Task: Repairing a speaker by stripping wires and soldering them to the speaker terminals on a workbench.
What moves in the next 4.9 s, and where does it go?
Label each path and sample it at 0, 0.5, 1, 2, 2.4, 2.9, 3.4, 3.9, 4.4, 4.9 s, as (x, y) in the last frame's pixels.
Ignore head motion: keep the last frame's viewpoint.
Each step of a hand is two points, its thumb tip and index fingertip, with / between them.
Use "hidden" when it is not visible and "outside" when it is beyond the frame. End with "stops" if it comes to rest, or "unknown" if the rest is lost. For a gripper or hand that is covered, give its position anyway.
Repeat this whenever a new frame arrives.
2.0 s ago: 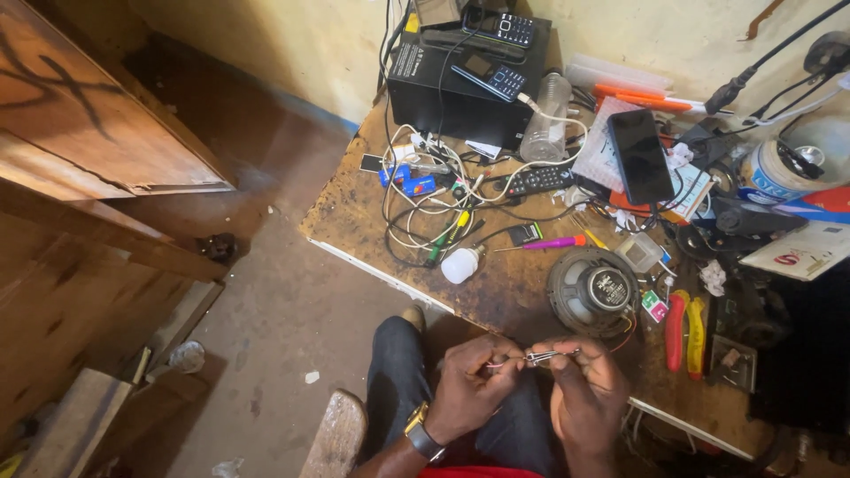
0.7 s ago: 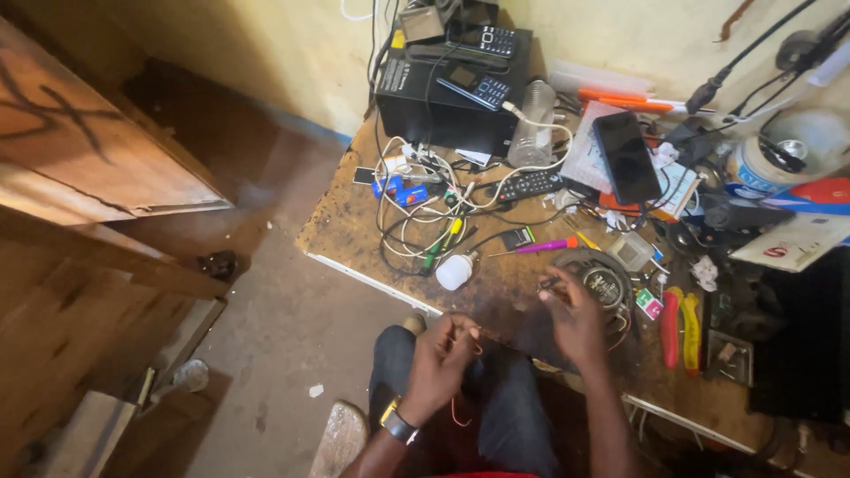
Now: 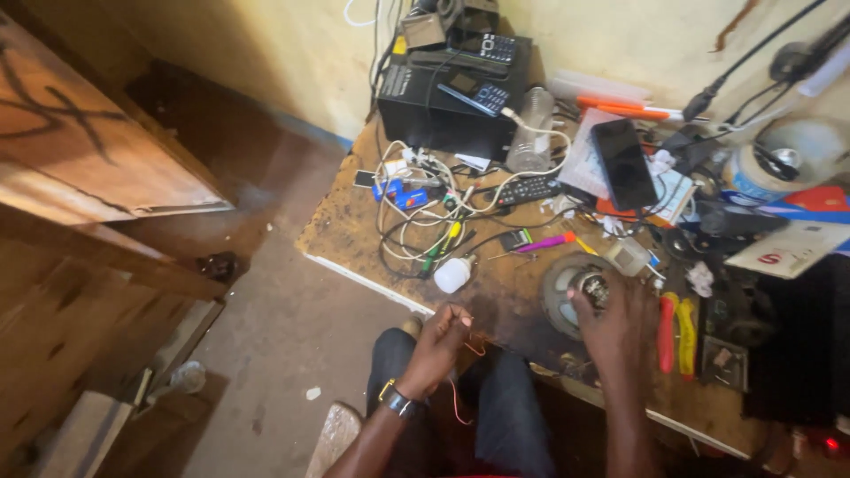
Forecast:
round black speaker: (582, 293) (551, 270) (552, 266) (552, 266) (544, 256) (558, 253) stops
thin red wire: (456, 388) (468, 392) (509, 395) (482, 396) (477, 382) (519, 321) (549, 302) (490, 272) (516, 269) (517, 251)
white light bulb: (453, 275) (453, 275) (453, 275) (453, 275) (453, 275) (453, 275) (453, 275) (453, 275) (464, 268) (477, 282)
left hand: (469, 316)/(469, 326) (486, 325)/(486, 335) (523, 321)/(523, 328) (473, 317)/(470, 325) (500, 314)/(506, 318) (508, 329)/(521, 308) (528, 316)/(546, 282) (465, 307)/(464, 291) (471, 284)/(453, 255) (478, 298)/(473, 268)
right hand: (572, 294)/(601, 273) (556, 279)/(571, 260) (529, 363)/(522, 357) (658, 301)/(649, 285) (543, 273)/(569, 236) (550, 319)/(541, 295) (575, 318)/(568, 313) (531, 295)/(536, 297) (562, 300)/(564, 301) (526, 314)/(534, 317)

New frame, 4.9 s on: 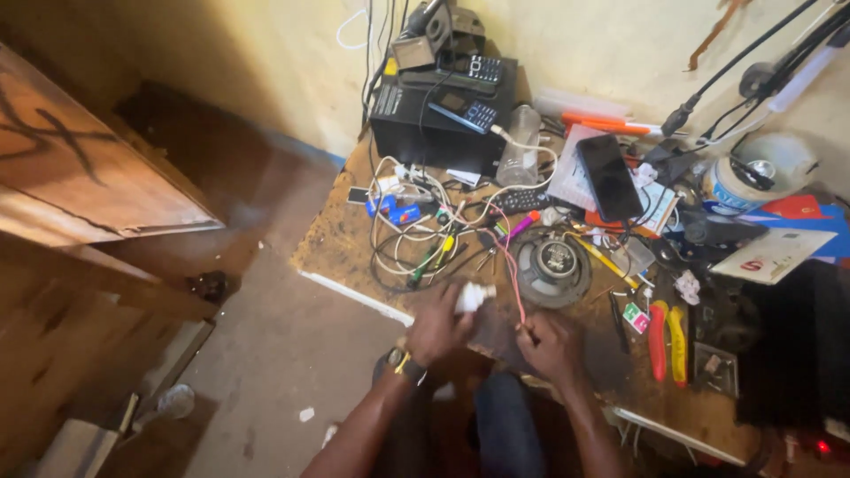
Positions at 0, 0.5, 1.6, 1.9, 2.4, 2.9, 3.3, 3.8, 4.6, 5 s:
white light bulb: (471, 297) (484, 307) (485, 283) stops
left hand: (473, 313)/(467, 284) (475, 331)/(483, 293) (484, 302)/(481, 269) (535, 348)/(537, 327) outside outside (679, 469)/(686, 472) outside outside (540, 382)/(539, 383)
right hand: (521, 327)/(529, 330) (545, 317)/(538, 320) (618, 406)/(604, 401) (676, 441)/(653, 433) outside outside outside outside outside outside

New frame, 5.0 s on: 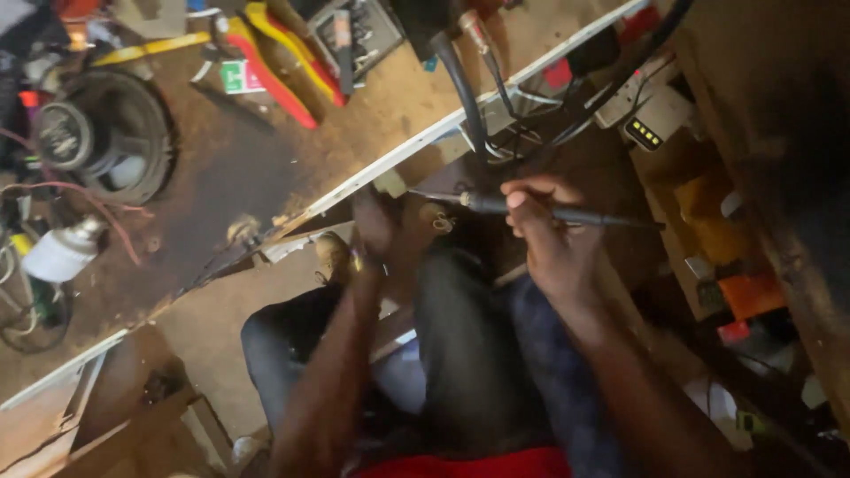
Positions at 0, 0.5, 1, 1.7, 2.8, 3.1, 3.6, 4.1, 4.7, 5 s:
white light bulb: (62, 252) (62, 252) (62, 252) (62, 252) (62, 252) (62, 252) (62, 252) (61, 255) (149, 282) (140, 285)
black-handled soldering iron: (494, 204) (507, 204) (512, 211) (507, 223) (226, 262) (193, 270) (179, 262) (135, 249) (145, 243) (153, 231)
white and orange solder spool: hidden hidden hidden (379, 250) (203, 328) (172, 342) (144, 388) (151, 365) (159, 340) (103, 354)
left hand: (374, 194)/(377, 196) (381, 164)/(384, 171) (389, 161)/(390, 167) (377, 261)/(374, 253) (224, 334)/(181, 315) (159, 362)/(115, 328) (114, 382)/(159, 371) (91, 266)/(116, 259) (151, 310)/(165, 306) (93, 333)/(118, 319)
right hand: (514, 196)/(511, 187) (538, 197)/(532, 192) (541, 198)/(535, 195) (535, 208)/(533, 205) (260, 305)/(245, 266) (220, 300)/(211, 279) (211, 300)/(211, 261) (167, 286)/(158, 259) (171, 286)/(158, 260) (172, 281)/(164, 255)

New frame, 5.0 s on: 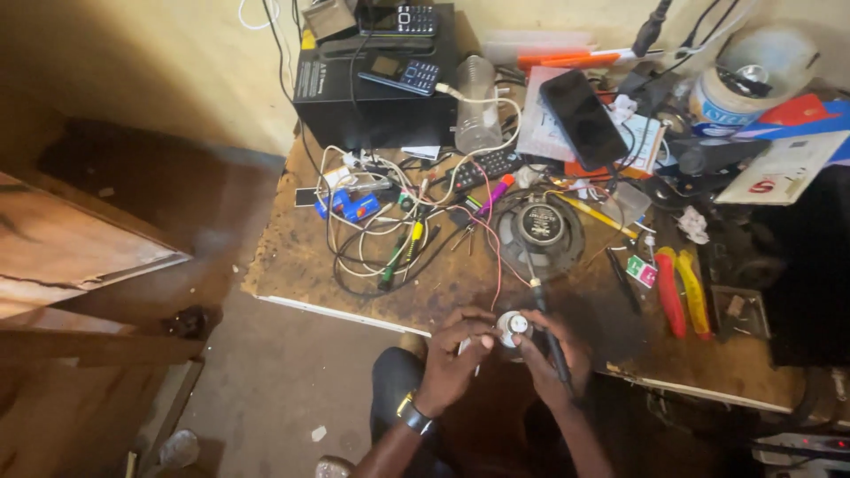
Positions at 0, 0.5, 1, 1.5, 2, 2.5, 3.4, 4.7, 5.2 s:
white and orange solder spool: (470, 352) (474, 347) (478, 342) (482, 349) (483, 341) (460, 328) (470, 313) stops
left hand: (489, 338)/(501, 340) (489, 330)/(502, 331) (500, 339)/(496, 346) (485, 329)/(483, 334) (477, 319)/(489, 316) (437, 306)/(473, 309) (481, 331)/(473, 295) (457, 316)/(483, 302) (464, 317)/(484, 302)

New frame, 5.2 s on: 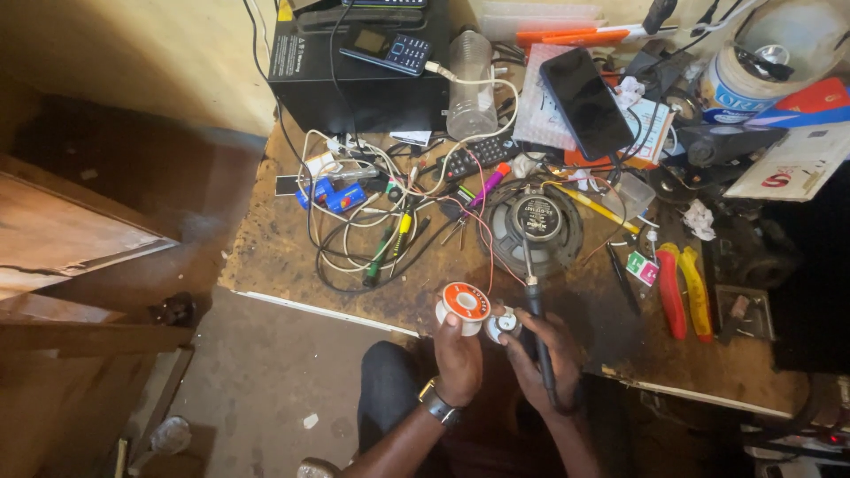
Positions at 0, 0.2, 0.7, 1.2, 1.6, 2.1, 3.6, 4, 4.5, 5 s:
black-handled soldering iron: (534, 300) (538, 301) (536, 300) (541, 305) (577, 338) (590, 380) stops
left hand: (453, 317)/(475, 300) (450, 316)/(468, 300) (453, 317)/(465, 297) (461, 310)/(474, 297) (464, 309)/(471, 295) (467, 309)/(473, 298) (466, 313)/(472, 297) stops
right hand: (505, 339)/(522, 316) (507, 340)/(525, 317) (510, 337)/(522, 315) (522, 339)/(531, 322) (579, 372)/(592, 341) (617, 405)/(605, 382) (613, 396)/(601, 378) (610, 397)/(600, 379) (607, 400)/(601, 380) (609, 404)/(601, 383)

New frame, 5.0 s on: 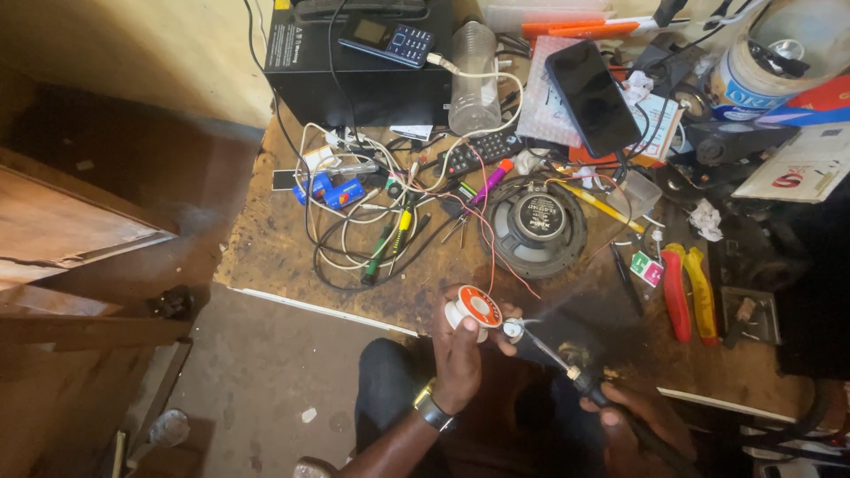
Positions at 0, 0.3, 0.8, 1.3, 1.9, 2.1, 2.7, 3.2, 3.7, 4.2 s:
right hand: (611, 408)/(603, 386) (608, 410)/(602, 388) (607, 413)/(599, 390) (605, 413)/(599, 391) (596, 417)/(592, 396) (595, 418)/(592, 396) (597, 421)/(591, 396) (591, 419)/(591, 398) (592, 421)/(588, 401) (596, 430)/(597, 403)

